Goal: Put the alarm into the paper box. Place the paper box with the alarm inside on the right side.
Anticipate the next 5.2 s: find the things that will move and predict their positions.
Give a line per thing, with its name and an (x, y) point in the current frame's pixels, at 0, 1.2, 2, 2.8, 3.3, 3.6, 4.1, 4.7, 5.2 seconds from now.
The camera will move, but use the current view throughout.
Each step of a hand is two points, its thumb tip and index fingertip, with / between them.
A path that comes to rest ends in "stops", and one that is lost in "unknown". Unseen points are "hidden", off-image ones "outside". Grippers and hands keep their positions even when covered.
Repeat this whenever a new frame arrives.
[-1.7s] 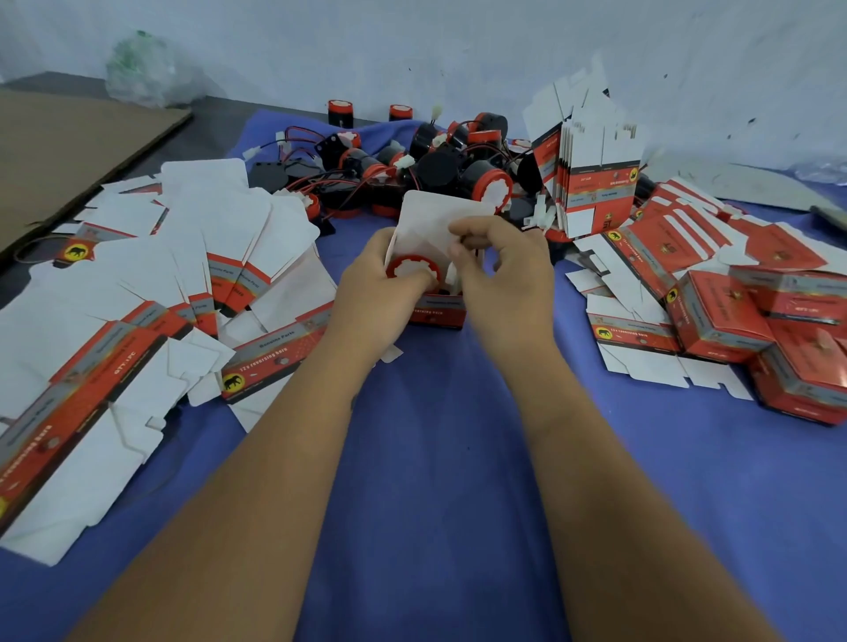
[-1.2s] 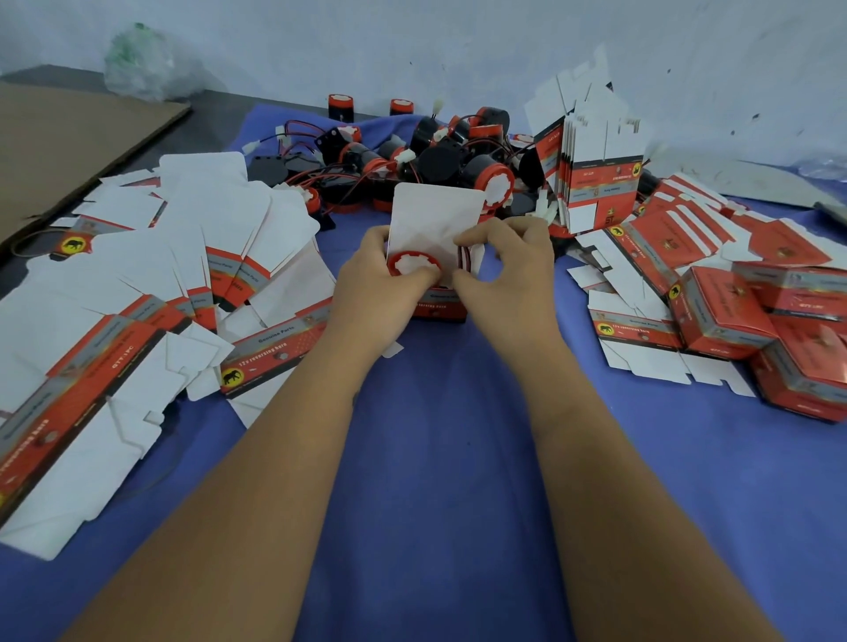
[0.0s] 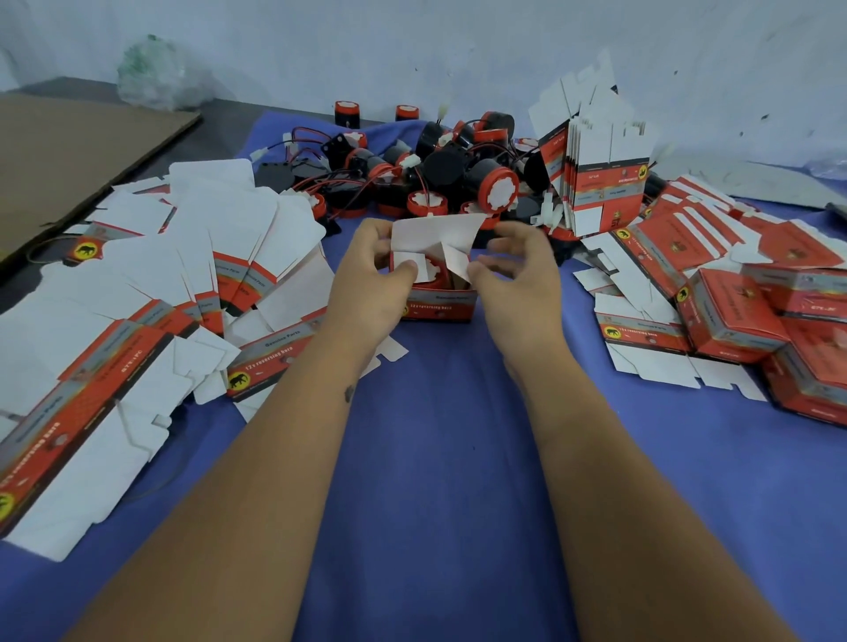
red paper box: (435, 281) (428, 281) (429, 281) (428, 268) (451, 268) (627, 253) (665, 309) stops
red paper box: (275, 352) (275, 352) (275, 352) (275, 352) (275, 352) (275, 352) (275, 352) (422, 251) (428, 242)
left hand: (409, 260)/(411, 230) (401, 273)/(413, 237) (401, 270)/(421, 252) (421, 270)/(427, 262) (406, 265)/(422, 244) (399, 263)/(416, 259) (332, 224)/(361, 217) (301, 234)/(318, 213) (382, 222)/(361, 173)
right hand: (477, 263)/(487, 224) (452, 283)/(452, 259) (454, 282)/(447, 278) (434, 290)/(440, 281) (437, 287)/(466, 246) (606, 261)/(654, 252) (428, 279)/(429, 252) (466, 266)/(465, 256) (475, 240)/(450, 232)

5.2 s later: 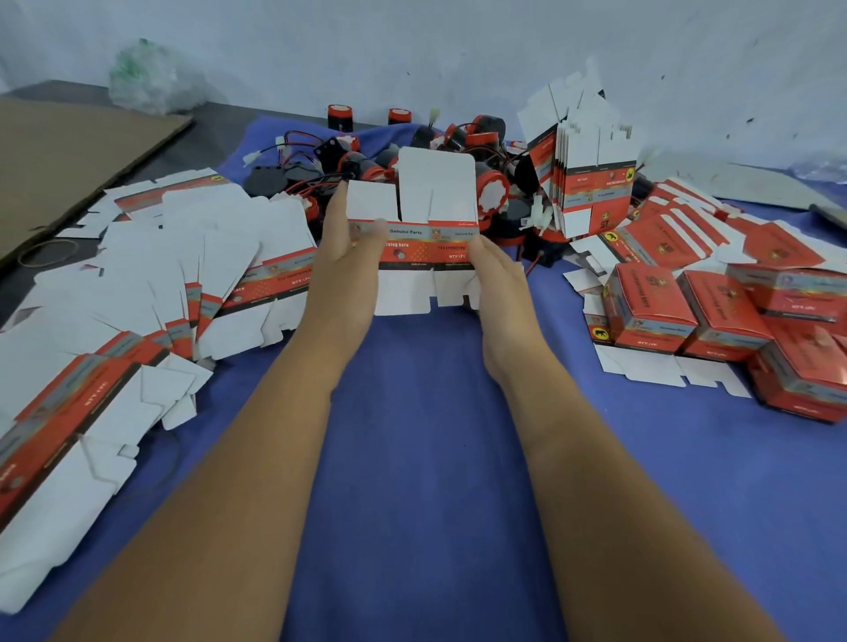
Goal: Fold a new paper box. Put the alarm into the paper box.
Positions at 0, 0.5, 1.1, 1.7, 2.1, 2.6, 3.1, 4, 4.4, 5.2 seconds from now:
red paper box: (416, 244) (403, 249) (386, 235) (461, 252) (433, 256) (422, 266) (435, 269) (430, 268) (450, 254) (384, 215)
left hand: (374, 224)/(353, 175) (356, 227)/(332, 177) (335, 219)/(339, 176) (452, 280)/(433, 205) (427, 214)/(422, 198) (378, 198)/(405, 194) (394, 232)/(414, 185) (401, 244)/(410, 211) (417, 213)/(387, 181) (406, 232)/(362, 230)
right hand: (466, 241)/(441, 233) (432, 250)/(422, 238) (436, 259)/(424, 233) (521, 234)/(490, 246) (450, 225)/(457, 199) (441, 251)/(441, 228) (468, 230)/(437, 212) (457, 240)/(446, 235) (469, 229)/(473, 231) (463, 204)/(490, 146)

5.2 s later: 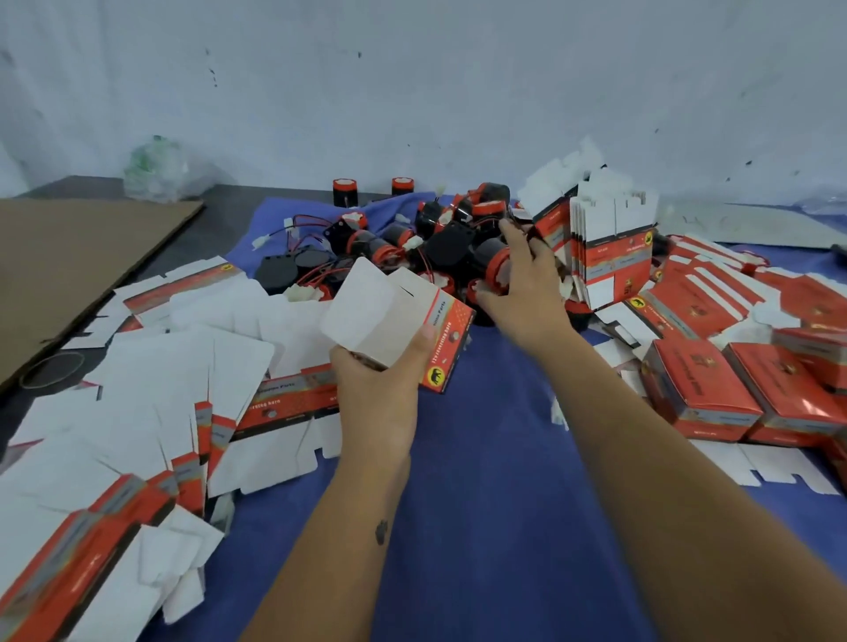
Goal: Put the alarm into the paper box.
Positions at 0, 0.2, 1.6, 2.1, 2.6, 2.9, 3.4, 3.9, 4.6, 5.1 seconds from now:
red paper box: (408, 326) (411, 328) (462, 372) (470, 398) (473, 400) (475, 397) (474, 393) (471, 395) (468, 407) (467, 427)
black and red alarm: (496, 263) (486, 268) (440, 384) (443, 389) (446, 387) (447, 384) (444, 382) (442, 383) (457, 386) hidden
left hand: (428, 327)/(380, 325) (431, 328)/(381, 324) (466, 383)/(435, 330) (446, 374)/(447, 314) (454, 371)/(445, 329) (454, 372)/(443, 336) (451, 372)/(439, 332) (453, 370)/(442, 328) (431, 367)/(436, 336) (425, 359)/(447, 351)
right hand: (481, 283)/(504, 223) (474, 283)/(486, 236) (487, 359)/(487, 382) (518, 355)/(478, 343) (479, 368)/(492, 353) (493, 360)/(483, 342) (500, 369)/(498, 332) (492, 361)/(491, 327) (476, 372)/(493, 337) (499, 361)/(481, 369)

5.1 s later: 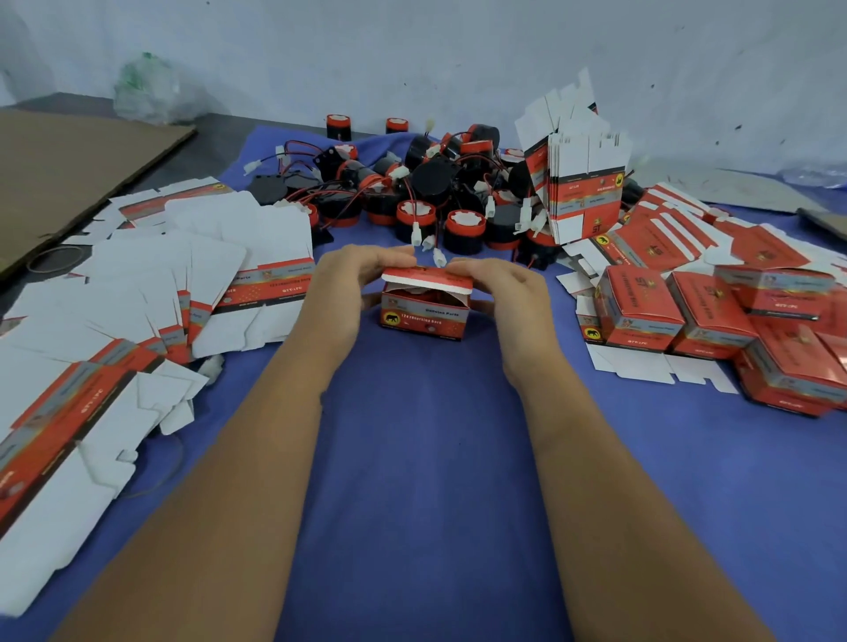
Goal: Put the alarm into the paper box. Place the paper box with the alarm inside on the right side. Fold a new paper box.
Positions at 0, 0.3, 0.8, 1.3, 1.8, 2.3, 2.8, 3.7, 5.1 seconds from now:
red paper box: (425, 302) (437, 291) (433, 288) (434, 288) (446, 285) (441, 280) (487, 247) (709, 257) (709, 257)
red paper box: (267, 282) (267, 282) (267, 282) (267, 282) (267, 282) (267, 282) (267, 282) (204, 270) (452, 217)
left hand: (398, 263)/(418, 256) (423, 281)/(432, 251) (417, 279)/(429, 246) (418, 273)/(429, 246) (417, 283)/(434, 251) (421, 310)/(425, 253) (404, 278)/(410, 239) (273, 248)/(300, 215) (346, 252)/(369, 291)
right hand: (463, 268)/(447, 273) (466, 272)/(452, 259) (451, 285)/(446, 252) (455, 281)/(448, 267) (471, 294)/(443, 265) (443, 303)/(463, 275) (471, 260)/(502, 222) (321, 287)/(340, 271) (493, 274)/(502, 249)

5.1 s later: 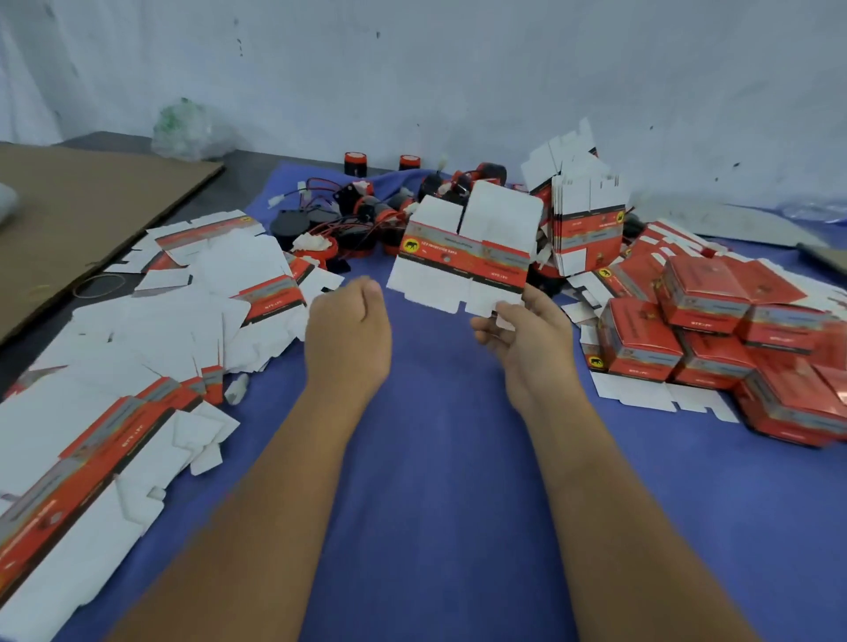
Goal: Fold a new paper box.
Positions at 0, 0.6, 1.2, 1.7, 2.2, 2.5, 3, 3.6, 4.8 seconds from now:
red paper box: (464, 257) (435, 276) (422, 281) (468, 300) (432, 307) (427, 312) (440, 314) (427, 326) (443, 297)
left hand: (365, 283)/(386, 319) (395, 306)/(394, 253) (391, 283)/(372, 231) (467, 328)/(455, 244) (419, 269)/(418, 231) (378, 245)/(411, 231) (410, 286)/(431, 250) (403, 290)/(425, 292) (422, 259)/(399, 250)
right hand: (500, 305)/(509, 283) (466, 327)/(466, 281) (468, 297)/(456, 277) (526, 279)/(502, 283) (452, 284)/(449, 271) (448, 301)/(444, 281) (472, 266)/(439, 259) (454, 303)/(436, 294) (471, 293)/(466, 273)

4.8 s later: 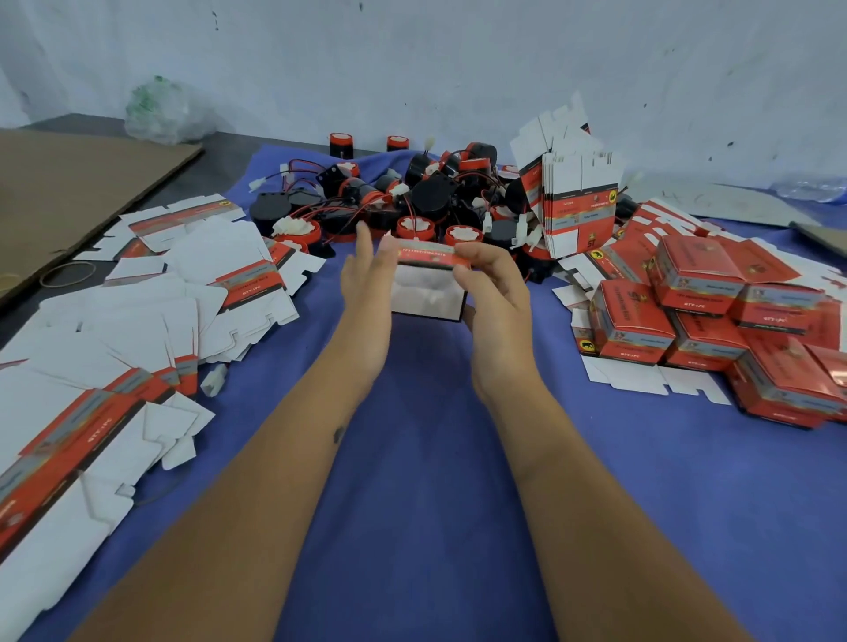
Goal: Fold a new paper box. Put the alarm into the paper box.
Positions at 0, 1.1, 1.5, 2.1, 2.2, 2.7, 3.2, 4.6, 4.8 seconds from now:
red paper box: (429, 281) (339, 235) (350, 241) (355, 246) (327, 226) (391, 256) (413, 272) (417, 300) (419, 303)
black and red alarm: (535, 263) (377, 302) (396, 303) (411, 306) (441, 281) (420, 266) (420, 283) (397, 298) (399, 300)
left hand: (406, 241)/(383, 232) (333, 234)/(330, 233) (360, 248)/(325, 249) (360, 247)/(334, 257) (365, 246)/(326, 246) (415, 300)/(382, 256) (412, 329)/(404, 281) (409, 289)/(408, 267) (415, 295)/(413, 269)
right hand: (457, 275)/(452, 254) (413, 340)/(429, 368) (476, 311)/(496, 272) (385, 316)/(403, 292) (411, 288)/(442, 259) (418, 296)/(431, 226) (406, 308)/(421, 251) (479, 240)/(448, 253) (435, 264)/(431, 245)

